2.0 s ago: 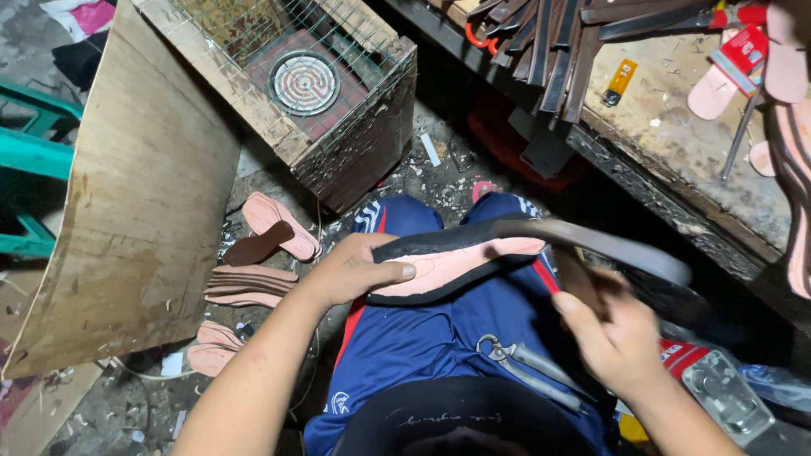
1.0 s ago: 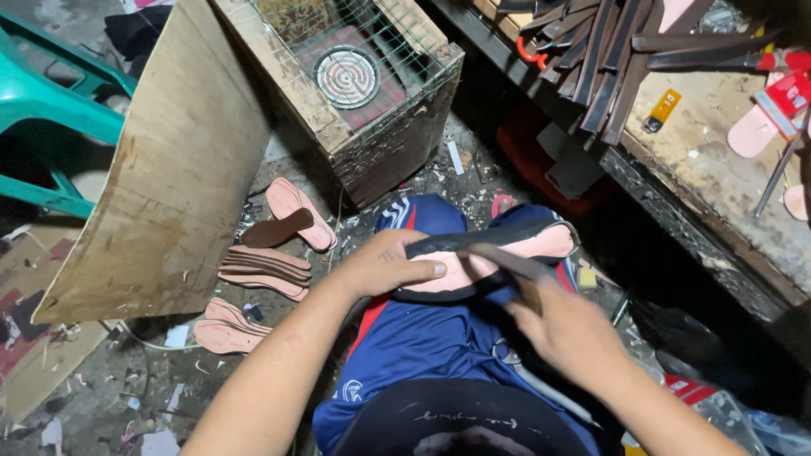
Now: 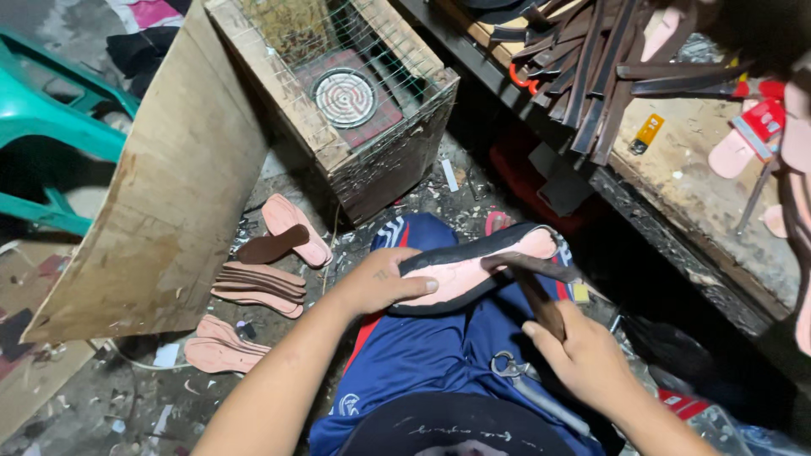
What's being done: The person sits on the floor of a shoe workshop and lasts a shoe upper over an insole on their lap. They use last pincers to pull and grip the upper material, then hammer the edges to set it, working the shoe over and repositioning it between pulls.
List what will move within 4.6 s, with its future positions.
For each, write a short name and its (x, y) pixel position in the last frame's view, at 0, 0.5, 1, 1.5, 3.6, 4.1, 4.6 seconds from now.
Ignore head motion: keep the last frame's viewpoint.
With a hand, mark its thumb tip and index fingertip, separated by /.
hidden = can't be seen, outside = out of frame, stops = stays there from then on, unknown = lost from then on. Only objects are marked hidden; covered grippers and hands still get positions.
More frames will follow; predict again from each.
black shoe on a wooden last: (471, 270) (495, 279) (338, 231) (265, 188) (321, 78) (313, 69) (279, 147)
wooden-handled cobbler's hammer: (539, 298) (586, 254) (520, 348) hidden hidden hidden hidden
left hand: (429, 288)/(438, 272) (438, 328)/(452, 286) (310, 260)/(365, 231) (237, 193)/(285, 183) (303, 72)/(325, 74) (297, 62)/(318, 65) (266, 151)/(292, 141)
right hand: (536, 331)/(557, 322) (548, 279)/(540, 259) (517, 298)/(524, 290) (465, 266)/(474, 258) unknown

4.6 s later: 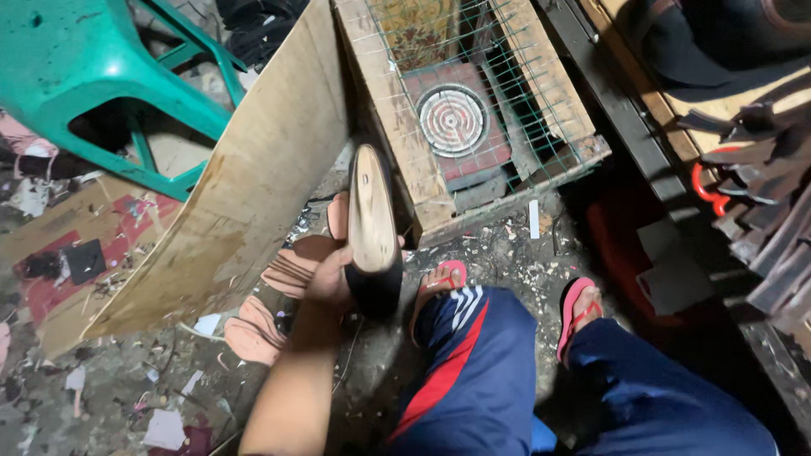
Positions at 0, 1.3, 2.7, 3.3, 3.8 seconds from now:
black shoe on a wooden last: (373, 231) outside outside outside outside
left hand: (356, 237)/(389, 223) outside outside outside outside

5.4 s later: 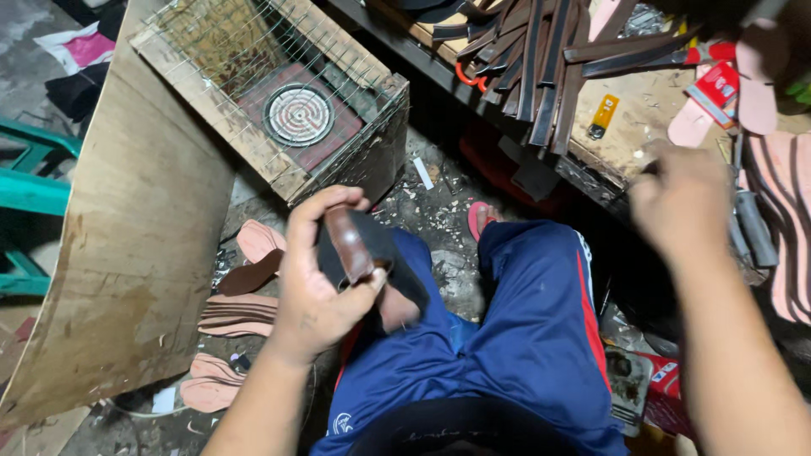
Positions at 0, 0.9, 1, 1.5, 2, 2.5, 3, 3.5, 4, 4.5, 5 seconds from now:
black shoe on a wooden last: (370, 266) (371, 264) (379, 258) (404, 250) (401, 251) (397, 237) (409, 266) (383, 255) (372, 255) (410, 305) (420, 307)
grey-handled lasting pincers: (748, 225) (643, 248) (632, 250) (430, 338) (423, 330) (422, 321) (444, 346) (439, 333) (637, 116) (627, 119) (632, 135)
left hand: (384, 275)/(355, 198) (334, 182)/(354, 182) (345, 173)/(367, 177) (400, 202)/(414, 204) (391, 202)/(407, 203) (387, 194)/(404, 198) (404, 228)/(414, 225) (363, 185)/(383, 186) (362, 215)/(323, 164) (358, 223)/(372, 194) (351, 240)/(406, 214)
right hand: (641, 180)/(652, 159) (663, 237)/(680, 200) (608, 262)/(606, 225) (432, 314)/(381, 311) (404, 312)/(392, 313) (415, 307)/(377, 294) (425, 317)/(406, 330) (421, 316)/(410, 326) (603, 115)/(621, 118) (599, 129)/(653, 97) (482, 292)/(447, 287)

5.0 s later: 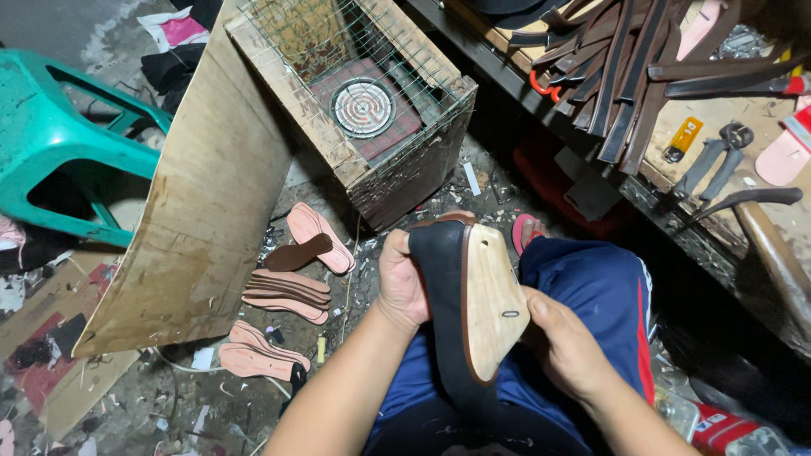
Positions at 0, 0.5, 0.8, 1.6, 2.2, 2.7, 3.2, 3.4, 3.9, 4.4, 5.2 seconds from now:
black shoe on a wooden last: (469, 310) (478, 306) (476, 314) (489, 309) (486, 311) (516, 325) (523, 328) (528, 329) (466, 256) (441, 251) (484, 242)
wooden-handled cobbler's hammer: (773, 251) (773, 251) (773, 251) (659, 346) (553, 256) (592, 277) (804, 254) outside outside stops
grey-handled lasting pincers: (715, 162) (715, 162) (715, 162) (715, 162) (715, 162) (715, 162) (715, 162) (715, 162) (727, 160) outside (531, 288)
left hand: (413, 234)/(470, 216) (422, 218)/(458, 218) (431, 237)/(454, 231) (464, 224)/(478, 238) (423, 227)/(442, 220) (511, 272)/(516, 228) (515, 259)/(527, 239) (515, 260)/(526, 239) (463, 247)/(455, 197) (426, 235)/(440, 193) (483, 203)/(487, 195)
right hand: (534, 305)/(496, 295) (494, 332)/(498, 295) (682, 264)/(710, 233) (624, 340)/(602, 321) (513, 290)/(529, 278) (557, 291)/(564, 283) (766, 275)/(806, 260) (776, 267)/outside (718, 162)/(755, 161) (801, 144)/outside (526, 306)/(508, 255)

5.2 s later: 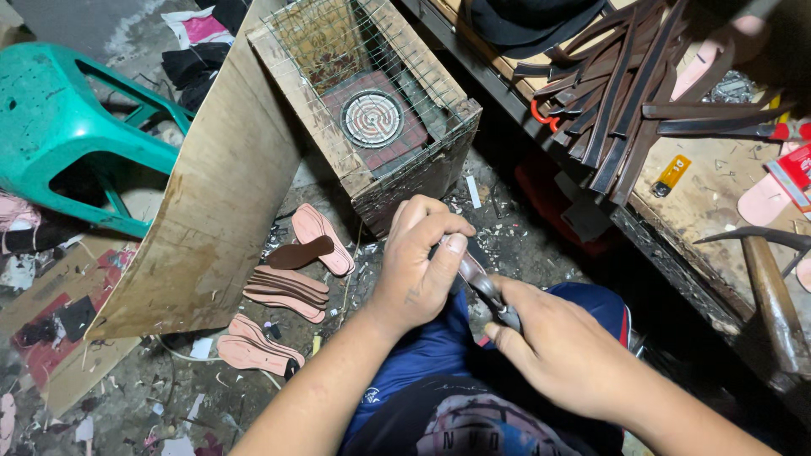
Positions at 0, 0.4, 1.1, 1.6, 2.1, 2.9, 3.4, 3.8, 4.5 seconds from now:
black shoe on a wooden last: (459, 272) (440, 254) (440, 271) (430, 265) (441, 281) (427, 278) (423, 280) (423, 282) (402, 285)
grey-handled lasting pincers: (499, 314) (474, 292) (483, 307) (459, 327) (485, 317) (462, 311) (453, 302) (450, 312) (426, 309)
left hand: (459, 240)/(465, 232) (431, 223)/(443, 219) (447, 285)/(450, 240) (423, 276)/(438, 235) (443, 306)/(460, 263) (428, 298)/(434, 265) (423, 296)/(428, 262) (420, 303)/(425, 271) (401, 304)/(397, 266)
right hand: (494, 330)/(484, 282) (454, 291)/(462, 284) (469, 324)/(487, 316) (453, 329)/(423, 320) (486, 345)/(483, 326) (460, 321)/(476, 302) (444, 326)/(460, 314) (431, 348)/(447, 345) (411, 335)/(431, 326)

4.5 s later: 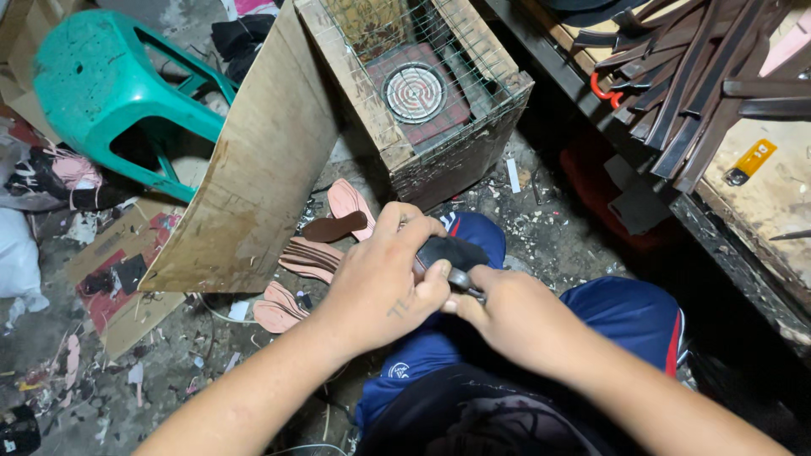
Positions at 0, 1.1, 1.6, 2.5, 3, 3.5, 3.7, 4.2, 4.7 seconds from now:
black shoe on a wooden last: (446, 256) (438, 252) (439, 257) (427, 255) (410, 256) (463, 236) (542, 232) (627, 297) (628, 301)
grey-handled lasting pincers: (466, 285) (461, 299) (474, 326) (444, 321) (432, 320) (532, 244) (583, 291) (642, 344) (632, 338)
left hand: (444, 275)/(441, 236) (423, 261)/(423, 229) (426, 275)/(428, 239) (415, 269)/(410, 237) (396, 257)/(377, 219) (470, 278)/(455, 170) (538, 276)/(555, 175) (612, 330)/(669, 280) (623, 332)/(661, 285)
right hand: (449, 310)/(469, 303) (449, 310)/(441, 312) (446, 311)/(432, 319) (418, 303)/(418, 321) (421, 341)/(423, 327) (501, 249)/(501, 230) (552, 309)/(565, 272) (638, 358)/(650, 338) (638, 355)/(649, 353)

